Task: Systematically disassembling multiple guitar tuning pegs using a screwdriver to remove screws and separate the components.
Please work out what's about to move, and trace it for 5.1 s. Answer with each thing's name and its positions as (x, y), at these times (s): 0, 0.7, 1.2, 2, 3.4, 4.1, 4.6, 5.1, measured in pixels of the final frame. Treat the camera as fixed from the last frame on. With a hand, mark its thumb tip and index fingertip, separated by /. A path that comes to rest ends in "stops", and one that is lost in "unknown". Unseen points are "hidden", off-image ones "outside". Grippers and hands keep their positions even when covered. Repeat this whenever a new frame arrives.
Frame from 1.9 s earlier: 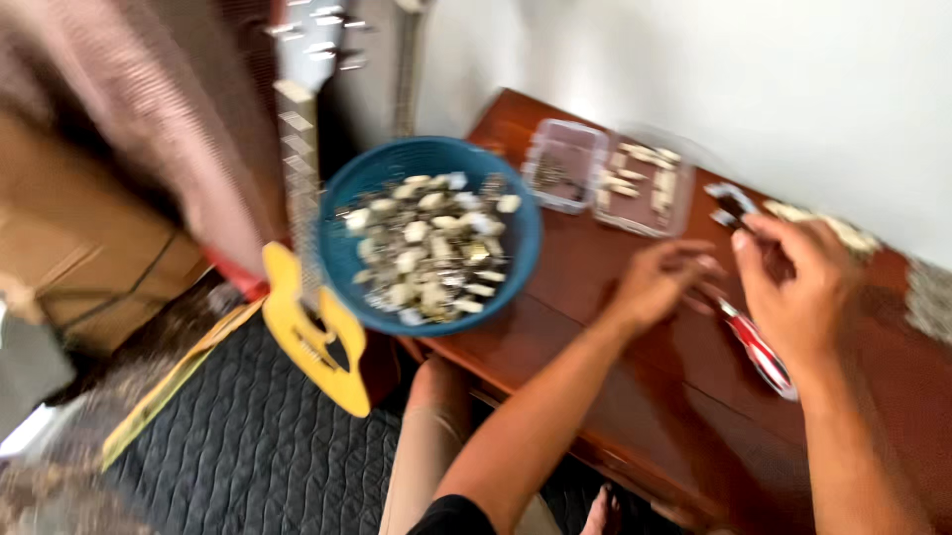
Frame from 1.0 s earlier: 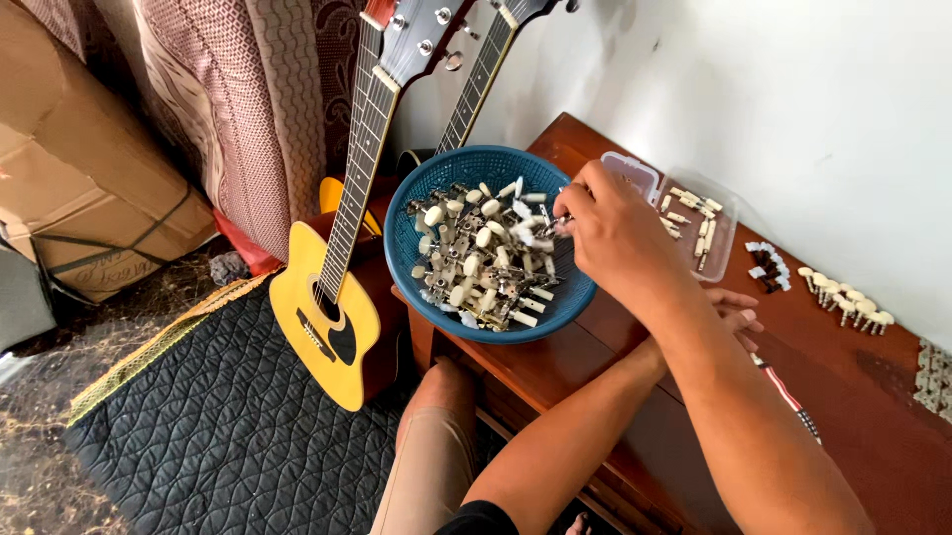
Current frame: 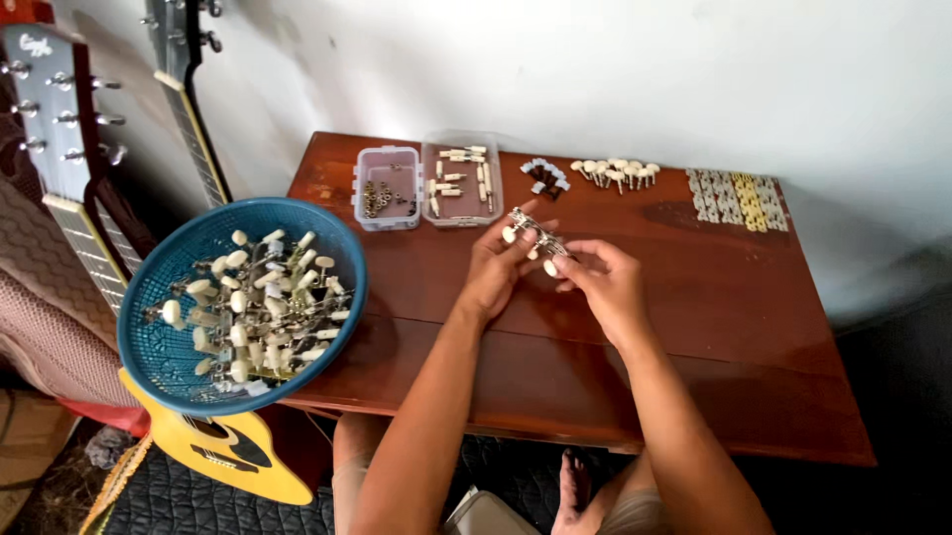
metal tuner strip with cream knobs: (537, 238) (534, 251) (544, 246) (557, 229) (562, 229) (551, 238) stops
stars-and-stripes screwdriver: (598, 277) (634, 256) (631, 221) (632, 207) (637, 206) (620, 210) (631, 207) (631, 206)
tuning key with cream knob: (509, 233) (513, 226) (529, 217) (546, 201) stops
left hand: (538, 232)/(535, 202) (540, 235)/(526, 220) (546, 234)/(544, 226) (558, 218)/(556, 209) (562, 218)/(558, 207) (550, 226)/(549, 216) stops
right hand: (554, 259)/(566, 243) (623, 265)/(649, 252) (631, 210)/(670, 192) (635, 200)/(667, 190) (639, 198)/(670, 189) (608, 209)/(631, 201) (627, 207)/(638, 191) (627, 209)/(639, 187)

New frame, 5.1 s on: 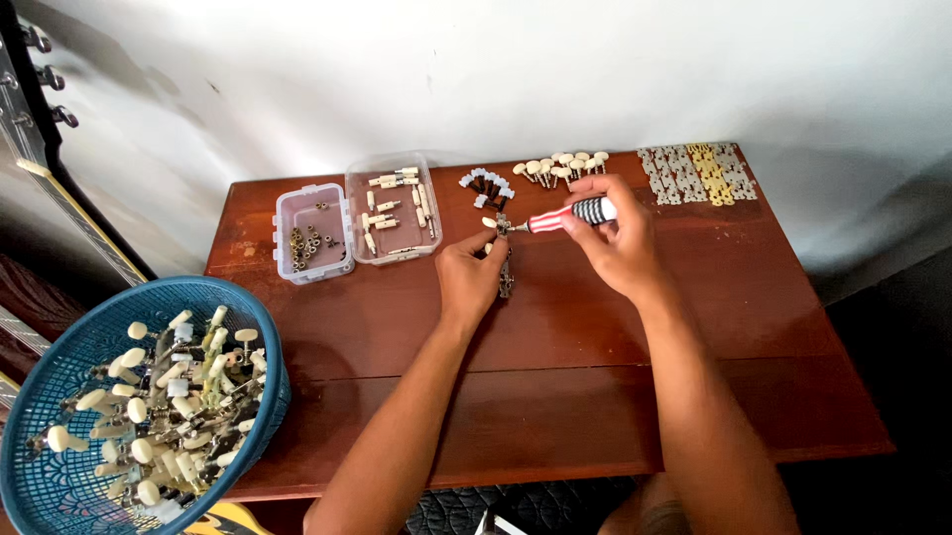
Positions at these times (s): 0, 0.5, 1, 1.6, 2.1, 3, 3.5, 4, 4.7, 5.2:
left hand: (501, 241)/(495, 232) (506, 245)/(501, 235) (504, 245)/(499, 235) (505, 245)/(501, 236) (505, 245)/(501, 236) (510, 249)/(511, 243) stops
right hand: (565, 219)/(573, 192) (576, 199)/(583, 191) (563, 224)/(579, 187) (567, 227)/(578, 197) (577, 224)/(587, 187) (562, 222)/(579, 187) (575, 219)/(580, 191) (572, 220)/(575, 197) (564, 240)/(557, 216) (569, 231)/(570, 206)

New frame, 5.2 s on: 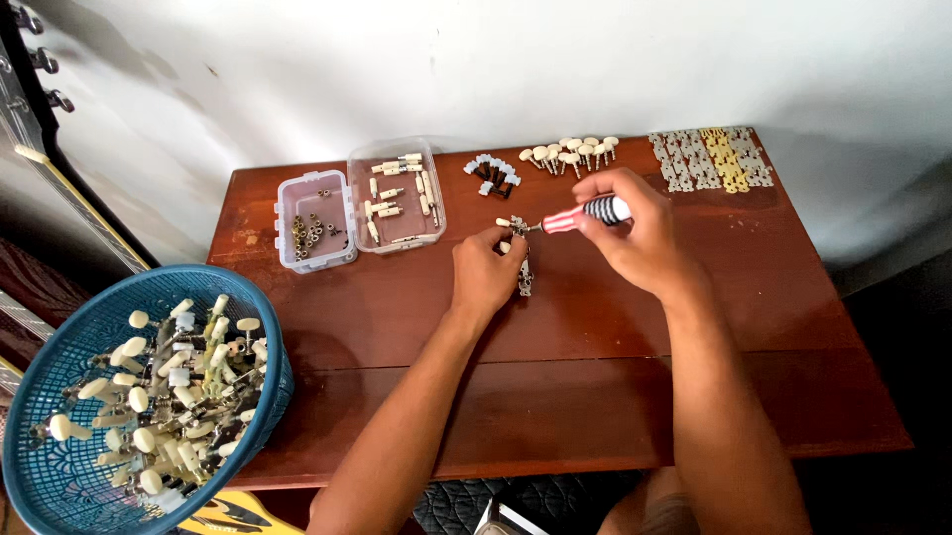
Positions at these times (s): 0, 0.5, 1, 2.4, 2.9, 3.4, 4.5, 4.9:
metal tuner strip with cream knobs: (524, 257) (522, 255) (517, 252) (512, 238) (516, 239) (516, 235) (504, 240) (500, 244)
stars-and-stripes screwdriver: (580, 215) (579, 210) (590, 213) (588, 211) (588, 213) (592, 213) (590, 234) (589, 239)
tuning key with cream knob: (503, 221) (501, 221) (498, 219) (491, 207) (493, 207) (489, 208) (483, 207) (481, 211)
left hand: (517, 240)/(515, 235) (518, 237)/(515, 235) (509, 236)/(512, 232) (514, 234)/(508, 221) (527, 235)/(519, 222) (523, 228)/(510, 215) (494, 203)/(496, 212) (503, 209)/(499, 215)
right hand: (577, 217)/(578, 191) (578, 203)/(580, 187) (594, 208)/(592, 191) (599, 184)/(602, 189) (598, 183)/(600, 191) (603, 184)/(607, 191) (565, 247)/(583, 220) (522, 255)/(531, 251)

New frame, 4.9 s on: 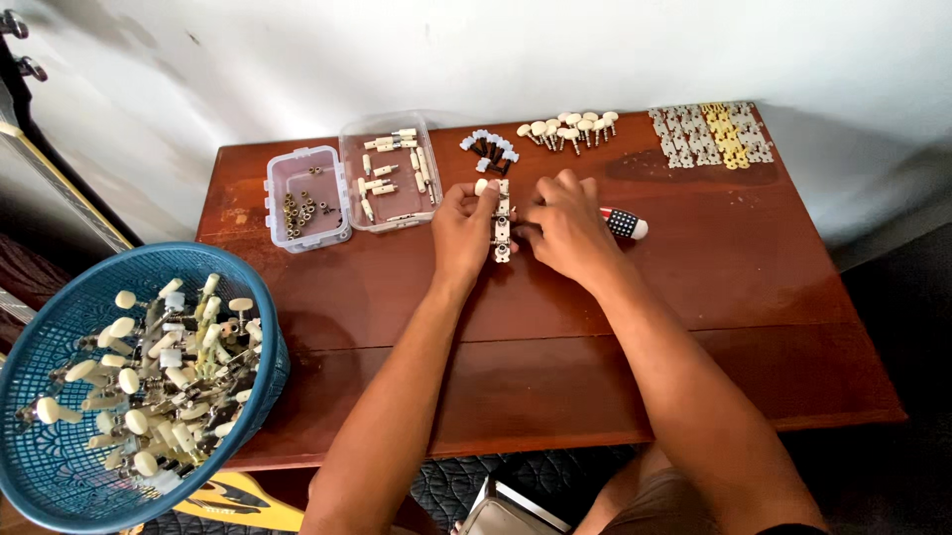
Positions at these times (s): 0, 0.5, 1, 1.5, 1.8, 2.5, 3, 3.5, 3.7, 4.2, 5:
metal tuner strip with cream knobs: (501, 221) (505, 231) (510, 234) (504, 219) (500, 219) (510, 229) (511, 224) (511, 206) (512, 203) (489, 215) (488, 208)
small round metal gear: hidden hidden hidden (565, 187) (579, 176) (607, 160) (591, 174) hidden hidden hidden hidden
left hand: (504, 185)/(500, 192) (524, 201)/(518, 186) (491, 191)/(504, 189) (501, 185)/(501, 178) (493, 188)/(496, 186) (515, 197)/(520, 189) (513, 194)/(520, 188) (507, 192)/(506, 181) (510, 196)/(511, 180) (481, 182)/(488, 175) (483, 184)/(490, 171)
right hand: (523, 234)/(532, 230) (539, 212)/(541, 204) (544, 205)/(544, 197) (558, 197)/(562, 181) (560, 183)/(572, 163) (609, 159)/(600, 145) (576, 185)/(585, 168) (349, 200)/(354, 190) (312, 200)/(315, 195) (497, 160)/(495, 143) (523, 200)/(524, 190)

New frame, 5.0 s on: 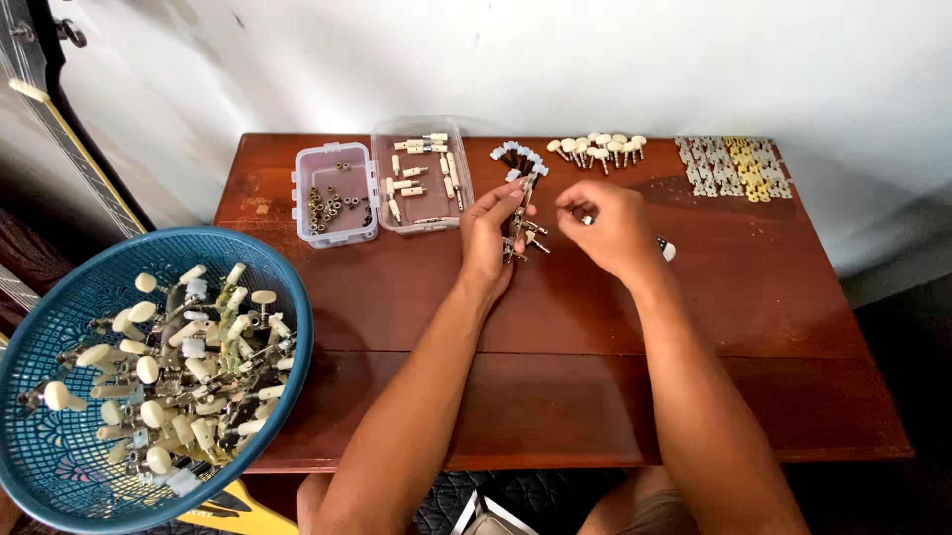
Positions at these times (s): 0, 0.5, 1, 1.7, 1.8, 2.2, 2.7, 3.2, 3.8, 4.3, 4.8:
metal tuner strip with cream knobs: (519, 218) (520, 218) (523, 220) (523, 221) (520, 220) (539, 211) (541, 195) (519, 219) stops
silver string post: (535, 227) (535, 226) (536, 226) (537, 227) (535, 229) (535, 228) (535, 227) (534, 227) hidden hidden (577, 176)
right hand: (557, 214)/(559, 204) (598, 180)/(600, 171) (660, 154)/(631, 191) (676, 147)/(672, 210) (668, 148)/(659, 209) (396, 208)/(389, 192) (362, 184)/(357, 160) (553, 227)/(551, 215) (548, 222)/(550, 213) (574, 183)/(574, 168) (577, 183)/(576, 143)

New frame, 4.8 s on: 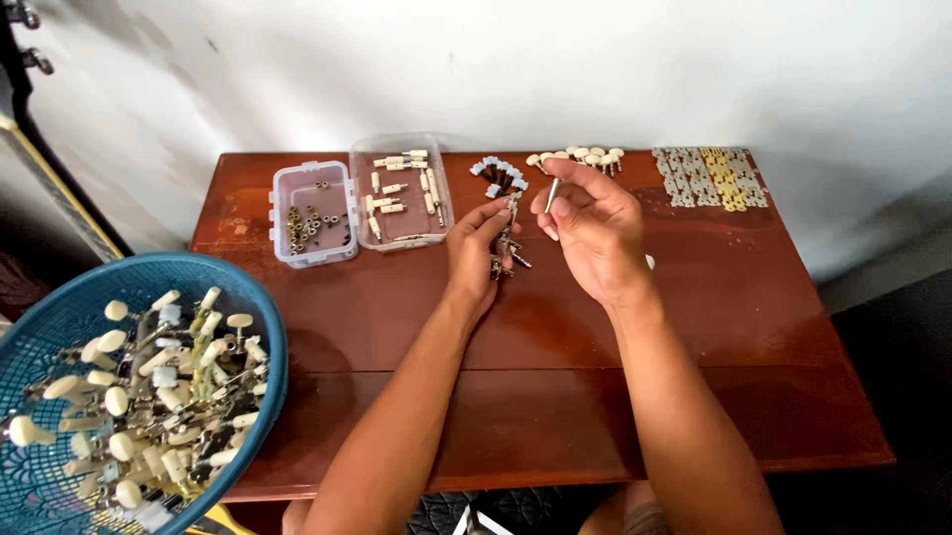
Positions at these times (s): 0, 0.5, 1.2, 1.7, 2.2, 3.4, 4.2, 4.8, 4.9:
metal tuner strip with cream knobs: (504, 236) (502, 260) (503, 229) (497, 229) (500, 232) (515, 220) (519, 221) (519, 214) (520, 209)
silver string post: (552, 195) (435, 201) (413, 220) stops
tuning key with cream knob: hidden hidden hidden hidden (595, 174) (508, 212) (617, 147) (608, 152) (606, 153)
left hand: (505, 213)/(509, 202) (504, 215)/(507, 203) (498, 202)/(501, 193) (491, 205)/(498, 194) (497, 209)/(500, 194) (519, 217)/(513, 187) (518, 215)/(509, 188) (518, 214)/(508, 179) (520, 217)/(508, 175)
right hand: (550, 203)/(548, 163) (435, 214)/(436, 199) (530, 220)/(527, 211) (527, 264)/(521, 240) (604, 171)/(588, 163) (510, 191)/(510, 183) (617, 143)/(615, 137) (588, 172)/(590, 164) (588, 211)/(594, 198)

